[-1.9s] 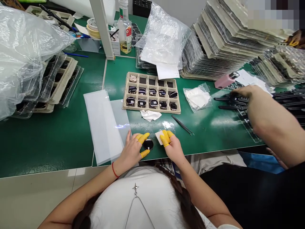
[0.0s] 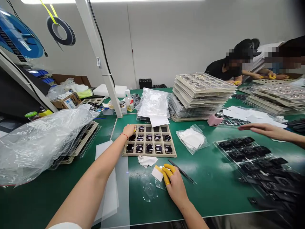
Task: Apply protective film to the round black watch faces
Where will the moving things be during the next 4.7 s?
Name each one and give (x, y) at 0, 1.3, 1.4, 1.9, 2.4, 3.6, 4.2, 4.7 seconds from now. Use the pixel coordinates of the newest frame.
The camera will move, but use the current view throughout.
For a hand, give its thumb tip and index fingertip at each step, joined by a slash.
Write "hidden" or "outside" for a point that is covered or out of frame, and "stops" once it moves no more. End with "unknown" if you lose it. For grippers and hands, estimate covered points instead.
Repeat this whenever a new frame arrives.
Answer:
round black watch face: hidden (126, 189) (124, 191) (120, 194) (128, 192) (116, 204) (109, 181) (110, 155)
white wiping cloth: (147, 161) (147, 161) (146, 161) (122, 191) (141, 166) (143, 165) stops
black tweezers: (183, 172) (183, 172) (183, 172) (183, 172) (183, 172) (184, 172) (134, 154) (125, 153)
left hand: (137, 130)/(135, 127) (130, 196)/(131, 177) (128, 198)/(129, 179) (128, 200)/(130, 183) (132, 201)/(132, 184) (119, 211)/(124, 198) (109, 182)/(112, 172) (111, 159)/(112, 150)
right hand: (165, 174)/(160, 169) (150, 181)/(147, 177) (147, 171)/(145, 166) (124, 191)/(123, 192) (140, 173)/(141, 174) (186, 178)/(188, 180) (123, 163)/(126, 160) (116, 159)/(117, 157)

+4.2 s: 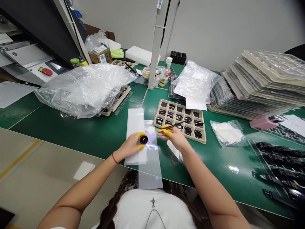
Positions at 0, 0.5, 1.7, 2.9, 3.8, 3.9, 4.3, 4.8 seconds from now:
round black watch face: (143, 140) (142, 120) (142, 120) (142, 121) (142, 121) (142, 121) (141, 121) (151, 129)
black tweezers: (172, 126) (157, 122) (161, 121) (159, 122) (159, 122) (159, 122) (158, 121) (190, 127)
round clear protective film: hidden hidden hidden (149, 126) (148, 126) (148, 126) (148, 127) (164, 131)
left hand: (144, 141)/(146, 134) (143, 124)/(144, 117) (142, 124)/(144, 117) (142, 125)/(144, 118) (142, 125)/(144, 118) (142, 125)/(144, 118) (142, 125)/(144, 119) (152, 134)/(152, 125)
right hand: (162, 130)/(161, 128) (148, 125)/(149, 124) (151, 125)/(152, 126) (150, 126)/(150, 127) (151, 125)/(151, 126) (151, 125)/(151, 126) (150, 124)/(150, 126) (173, 130)/(171, 129)

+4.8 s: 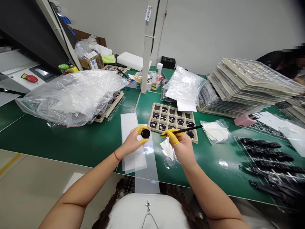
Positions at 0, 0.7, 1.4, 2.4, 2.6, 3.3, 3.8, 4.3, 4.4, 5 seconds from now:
round black watch face: (145, 134) (161, 152) (160, 153) (163, 161) stops
white scraper card with yellow edge: (179, 150) (179, 150) (179, 150) (179, 150) (178, 149) (166, 154) (169, 158) (166, 153) (166, 153) (164, 155)
black tweezers: (182, 130) (194, 146) (191, 146) (190, 148) (193, 150) stops
round clear protective film: (158, 135) (164, 153) (161, 153) (163, 161) (163, 162) hidden hidden hidden hidden hidden
left hand: (147, 139)/(147, 129) (164, 159)/(164, 149) (163, 159)/(164, 149) (163, 166)/(166, 155) (162, 167)/(165, 153) (162, 166)/(165, 151) (162, 166)/(164, 151) (162, 166)/(164, 150) stops
right hand: (167, 133)/(165, 133) (182, 147)/(178, 148) (180, 147)/(176, 148) (189, 152)/(189, 146) (180, 153)/(181, 147) (167, 153)/(165, 155) (170, 158)/(169, 161) (169, 155)/(167, 157) (170, 154)/(167, 154) (166, 154)/(162, 154)

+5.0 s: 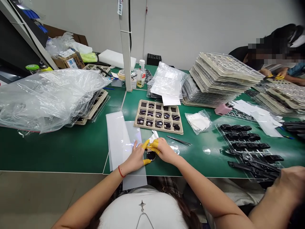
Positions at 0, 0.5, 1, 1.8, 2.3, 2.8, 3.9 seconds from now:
white scraper card with yellow edge: (151, 149) (151, 147) (154, 162) (157, 158) (159, 152) (160, 151) (173, 145)
left hand: (150, 159)/(151, 142) (151, 160)/(152, 147) (151, 160)/(155, 150) (153, 161)/(155, 150) (153, 160)/(154, 148) (152, 160)/(153, 147) (157, 107)/(160, 103)
right hand: (153, 148)/(150, 149) (153, 147)/(149, 147) (156, 161)/(150, 161) (162, 159)/(154, 159) (160, 151)/(159, 156) (160, 151)/(160, 156) (175, 146)/(172, 144)

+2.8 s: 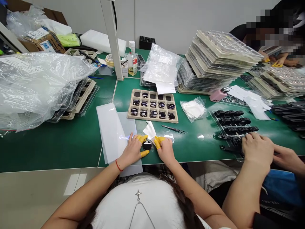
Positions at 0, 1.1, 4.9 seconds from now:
white scraper card with yellow edge: (154, 141) (167, 134) (150, 154)
large clear plastic bag with white contents: (36, 88) (36, 88) (38, 135)
left hand: (147, 150)/(148, 137) (151, 96)/(154, 92) (13, 146)/(14, 138)
right hand: (155, 141)/(155, 146) (169, 136)/(167, 133) (93, 156)/(90, 139)

